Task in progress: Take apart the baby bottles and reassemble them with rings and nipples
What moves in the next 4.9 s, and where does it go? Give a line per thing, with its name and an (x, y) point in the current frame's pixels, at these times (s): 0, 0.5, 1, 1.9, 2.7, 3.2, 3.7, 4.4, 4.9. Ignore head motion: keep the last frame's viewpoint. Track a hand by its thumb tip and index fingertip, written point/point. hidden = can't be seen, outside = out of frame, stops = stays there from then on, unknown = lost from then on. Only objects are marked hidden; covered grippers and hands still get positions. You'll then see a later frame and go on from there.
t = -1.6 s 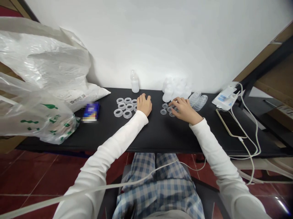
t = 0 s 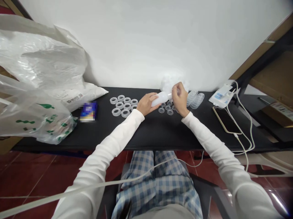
frosted baby bottle body: (158, 99) (157, 105) (151, 100) (151, 97) (148, 89) (153, 95) (152, 96) (152, 95) (156, 88)
clear bottle cap: (173, 94) (174, 104) (166, 101) (173, 100) (177, 102) (174, 106) (168, 110) (166, 112) (167, 110)
translucent screw ring: (168, 96) (168, 104) (162, 100) (166, 97) (172, 103) (169, 107) (164, 111) (162, 114) (163, 111)
left hand: (159, 104)/(157, 95) (156, 101)/(156, 100) (145, 90)/(149, 97) (142, 89)/(147, 94) (144, 86)/(149, 88) (155, 100)/(150, 94) (154, 102)/(149, 96) (153, 100)/(149, 95) (155, 94)/(151, 90)
right hand: (173, 84)/(173, 90) (174, 97)/(174, 105) (164, 104)/(162, 101) (169, 101)/(169, 97) (174, 99)/(174, 101) (173, 102)/(172, 105) (167, 107)/(166, 108) (165, 110)/(164, 111) (166, 107)/(165, 108)

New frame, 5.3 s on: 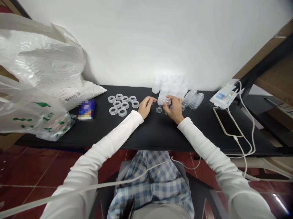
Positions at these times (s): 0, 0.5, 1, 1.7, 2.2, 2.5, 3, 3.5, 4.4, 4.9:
clear bottle cap: (167, 101) (166, 102) (161, 105) (165, 102) (163, 102) (161, 104) (159, 102) (160, 104) (158, 102) (154, 103)
translucent screw ring: (161, 100) (161, 100) (156, 103) (160, 102) (157, 102) (155, 102) (154, 102) (155, 103) (154, 101) (149, 102)
clear silicone nipple: (165, 101) (165, 102) (160, 104) (164, 102) hidden hidden hidden hidden hidden (152, 103)
left hand: (152, 99)/(155, 100) (158, 103)/(157, 105) (154, 100)/(151, 106) (160, 107)/(158, 107) (157, 102)/(153, 106) (155, 99)/(150, 105) (154, 100)/(149, 104) (155, 99)/(152, 104) (153, 99)/(149, 103) (147, 94)/(145, 103)
right hand: (164, 103)/(165, 98) (160, 104)/(163, 98) (156, 107)/(158, 102) (162, 102)/(163, 101) (159, 102)/(162, 105) (155, 105)/(160, 104) (159, 106)/(155, 101) (157, 107)/(157, 100) (156, 106)/(155, 96) (160, 107)/(152, 106)

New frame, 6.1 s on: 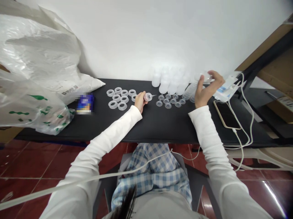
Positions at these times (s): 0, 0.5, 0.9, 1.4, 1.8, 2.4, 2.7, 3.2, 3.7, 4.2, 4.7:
clear bottle cap: (206, 78) (203, 86) stops
translucent screw ring: (148, 97) (148, 97) (148, 97) (157, 96) (158, 98) (157, 101) (147, 97) (148, 97) (143, 97) hidden hidden
clear silicone nipple: (152, 96) (152, 96) (152, 96) (161, 96) (162, 98) (160, 101) (169, 100) (188, 102) (187, 103) stops
left hand: (146, 91)/(144, 95) (146, 91)/(145, 96) (147, 90)/(146, 96) (157, 92)/(155, 97) (160, 98)/(159, 93) (159, 96)/(160, 100) (149, 88)/(151, 96) (150, 99)/(150, 96) (143, 96)/(140, 90) (140, 98)/(141, 92) (146, 100)/(150, 95)
right hand: (202, 77)/(205, 72) (203, 77)/(200, 81) (208, 79)/(201, 77) (161, 99)/(159, 94) (162, 102)/(161, 98) (160, 102)/(159, 104) (165, 99)/(164, 98) (188, 103)/(189, 101) (165, 102)/(163, 101) (149, 108)/(149, 110) (151, 107)/(151, 108)

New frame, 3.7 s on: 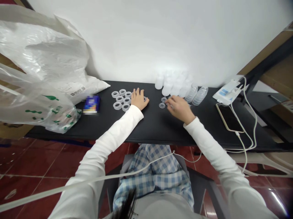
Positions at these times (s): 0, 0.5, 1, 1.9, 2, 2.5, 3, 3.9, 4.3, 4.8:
translucent screw ring: (146, 99) hidden hidden hidden hidden (151, 97) (151, 96) (158, 100) stops
clear silicone nipple: (162, 105) hidden hidden hidden hidden (160, 102) (159, 100) (163, 100) (159, 100) (157, 101)
left hand: (146, 98)/(143, 92) (143, 100)/(144, 94) (149, 102)/(153, 97) (146, 100)/(145, 97) (149, 102)/(151, 97) (151, 97)/(149, 95) (149, 92)/(148, 95) (159, 99)/(157, 98) stops
right hand: (168, 104)/(166, 103) (152, 110)/(152, 112) (154, 109)/(154, 110) (160, 106)/(160, 106) (160, 105)/(159, 106) (161, 105)/(159, 103) (161, 99)/(158, 96) (159, 99)/(160, 95) (159, 100)/(157, 98) (156, 100)/(161, 102)

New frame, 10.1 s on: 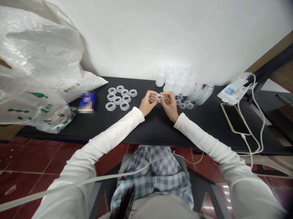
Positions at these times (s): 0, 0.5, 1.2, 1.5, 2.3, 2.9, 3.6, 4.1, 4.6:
translucent screw ring: (159, 97) (158, 97) (159, 98) (159, 98) (161, 99) (175, 90) (174, 92) (168, 91) (165, 95)
clear silicone nipple: (159, 96) (158, 96) (159, 97) (159, 97) (164, 99) hidden hidden hidden (168, 95)
frosted baby bottle body: (168, 85) (168, 85) (168, 85) (168, 85) (168, 85) (167, 86) (156, 86) (155, 90) (152, 95)
left hand: (161, 99)/(156, 96) (158, 100)/(155, 96) (161, 98)/(156, 98) (162, 99)/(156, 97) (159, 95)/(157, 88) (169, 90)/(165, 87) (156, 93)/(155, 83) (155, 96)/(155, 85) (156, 97)/(155, 91)
right hand: (160, 97)/(161, 94) (158, 97)/(160, 95) (159, 97)/(162, 97) (159, 97)/(162, 97) (163, 95)/(168, 98) (171, 89)/(172, 83) (171, 90)/(170, 85) (168, 93)/(166, 91) (168, 96)/(166, 99)

